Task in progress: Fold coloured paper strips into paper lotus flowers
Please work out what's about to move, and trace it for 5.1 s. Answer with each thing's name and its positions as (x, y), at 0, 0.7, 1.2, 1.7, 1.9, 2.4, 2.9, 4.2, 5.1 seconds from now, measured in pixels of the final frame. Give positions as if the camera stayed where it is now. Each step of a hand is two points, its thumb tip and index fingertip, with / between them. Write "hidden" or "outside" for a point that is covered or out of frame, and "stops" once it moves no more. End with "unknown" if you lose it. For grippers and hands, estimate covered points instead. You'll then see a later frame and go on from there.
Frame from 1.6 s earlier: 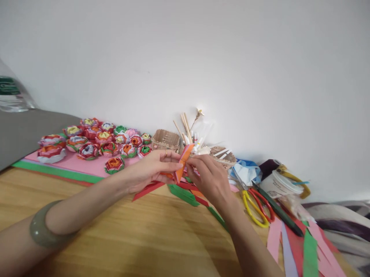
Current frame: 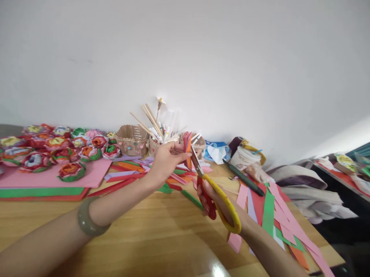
orange and pink folded paper strip bundle: (188, 152) (196, 156) (199, 156) (183, 157) (167, 161) (131, 166) (124, 171) stops
scissors with red and yellow handles: (210, 191) (216, 190) (219, 190) (221, 178) (219, 180) (212, 181) stops
left hand: (194, 154)/(187, 151) (203, 156)/(197, 155) (205, 157)/(200, 156) (183, 159)/(188, 154) (166, 162)/(173, 158) (134, 168)/(142, 160) (124, 183)/(137, 161) (128, 187)/(133, 166) (126, 183)/(139, 160)
right hand: (203, 180)/(200, 195) (209, 176)/(205, 194) (211, 179)/(208, 197) (218, 179)/(225, 186) (217, 181)/(225, 190) (127, 190)/(130, 143) (134, 186)/(128, 148) (125, 174)/(129, 182) (122, 178)/(128, 162)

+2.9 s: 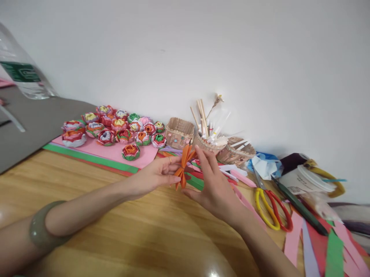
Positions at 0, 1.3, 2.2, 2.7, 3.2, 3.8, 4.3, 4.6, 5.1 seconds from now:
orange and pink folded paper strip bundle: (183, 167) (185, 168) (186, 166) (182, 168) (179, 167) (174, 168) (176, 166) (178, 176) (177, 174)
left hand: (186, 180)/(196, 160) (189, 185)/(195, 164) (189, 181)/(197, 159) (184, 176)/(191, 155) (183, 174)/(185, 153) (180, 172)/(178, 166) (177, 172)/(180, 161) (182, 177)/(187, 172) (183, 181)/(188, 168)
right hand: (187, 184)/(193, 145) (186, 171)/(188, 179) (187, 175)/(190, 159) (187, 178)/(190, 152) (192, 174)/(191, 156) (189, 184)/(180, 179) (187, 179)/(182, 177) (185, 179)/(178, 164) (184, 177)/(180, 166)

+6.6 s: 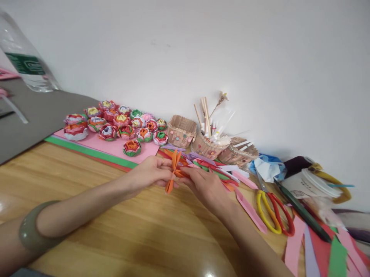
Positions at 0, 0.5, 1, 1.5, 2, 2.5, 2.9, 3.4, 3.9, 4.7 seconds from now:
orange and pink folded paper strip bundle: (174, 173) (179, 175) (183, 172) (182, 176) (180, 179) (180, 173) (181, 174) (180, 178) (179, 181) (177, 179)
left hand: (178, 178)/(186, 171) (181, 181)/(188, 156) (182, 191)/(183, 152) (178, 173)/(187, 169) (175, 177)/(185, 171) (176, 170)/(178, 149) (178, 172)/(184, 169) (176, 177)/(182, 178) (176, 184)/(180, 186) (178, 218)/(192, 150)
right hand: (181, 178)/(180, 171) (185, 176)/(184, 178) (185, 173)/(184, 174) (185, 176)/(180, 173) (183, 180)/(177, 177) (187, 174)/(179, 171) (186, 176)/(178, 175) (185, 180)/(177, 176) (185, 185)/(176, 183) (183, 179)/(178, 178)

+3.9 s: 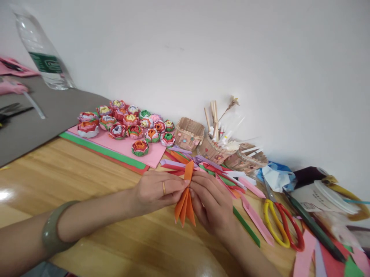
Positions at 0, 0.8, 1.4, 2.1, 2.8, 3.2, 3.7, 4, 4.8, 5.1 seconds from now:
orange and pink folded paper strip bundle: (187, 186) (184, 183) (183, 184) (182, 178) (185, 178) (185, 179) (185, 178) (186, 179) (181, 202) (170, 214)
left hand: (184, 189)/(189, 191) (184, 223)/(201, 155) (172, 195)/(195, 166) (178, 174)/(180, 176) (180, 176)/(186, 177) (181, 178)/(181, 182) (183, 177)/(181, 180) (183, 178)/(184, 181) (170, 205)/(171, 201) (161, 209)/(168, 197)
right hand: (192, 190)/(184, 187) (190, 183)/(185, 182) (191, 184)/(184, 182) (179, 191)/(182, 177) (191, 182)/(189, 183) (196, 183)/(189, 189) (191, 181)/(189, 187) (193, 181)/(188, 188) (186, 212)/(184, 202) (184, 222)/(188, 199)

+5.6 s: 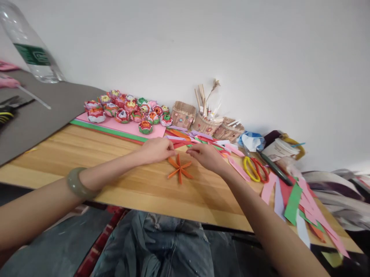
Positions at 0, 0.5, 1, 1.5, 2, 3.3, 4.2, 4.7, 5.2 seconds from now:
orange and pink folded paper strip bundle: (179, 168) (182, 164) (197, 128) (198, 128) (196, 136) (191, 144) (190, 146) (191, 144) (194, 138)
left hand: (176, 153)/(172, 155) (185, 159)/(182, 156) (194, 132)/(196, 127) (196, 131)/(195, 129) (200, 137)/(197, 130) (194, 137)/(194, 134) (188, 141)/(189, 139) (189, 139)/(191, 140) (195, 134)/(195, 133)
right hand: (190, 151)/(187, 155) (185, 150)/(180, 153) (199, 131)/(196, 124) (201, 131)/(199, 128) (199, 134)/(201, 137) (196, 138)/(195, 141) (192, 141)/(193, 141) (194, 142)/(194, 142) (200, 139)/(196, 139)

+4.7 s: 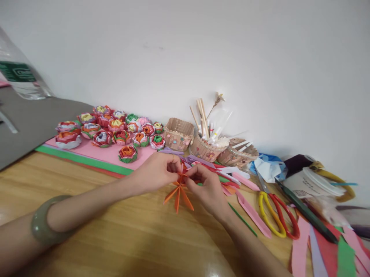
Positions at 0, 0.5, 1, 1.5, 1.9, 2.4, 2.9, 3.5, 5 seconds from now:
orange and pink folded paper strip bundle: (180, 185) (183, 178) (185, 167) (184, 165) (185, 167) (186, 167) (189, 172) (193, 172) (188, 187)
left hand: (178, 175)/(180, 177) (185, 170)/(187, 168) (182, 162)/(187, 166) (177, 160)/(185, 164) (179, 160)/(186, 166) (179, 156)/(181, 160) (184, 171)/(187, 166) (188, 172)/(191, 166) (191, 178)/(191, 176)
right hand: (186, 179)/(186, 180) (193, 177)/(187, 179) (188, 171)/(185, 169) (192, 170)/(188, 169) (196, 169)/(191, 169) (223, 155)/(214, 154) (196, 167)/(193, 161) (196, 172)/(195, 172) (192, 178)/(201, 181)

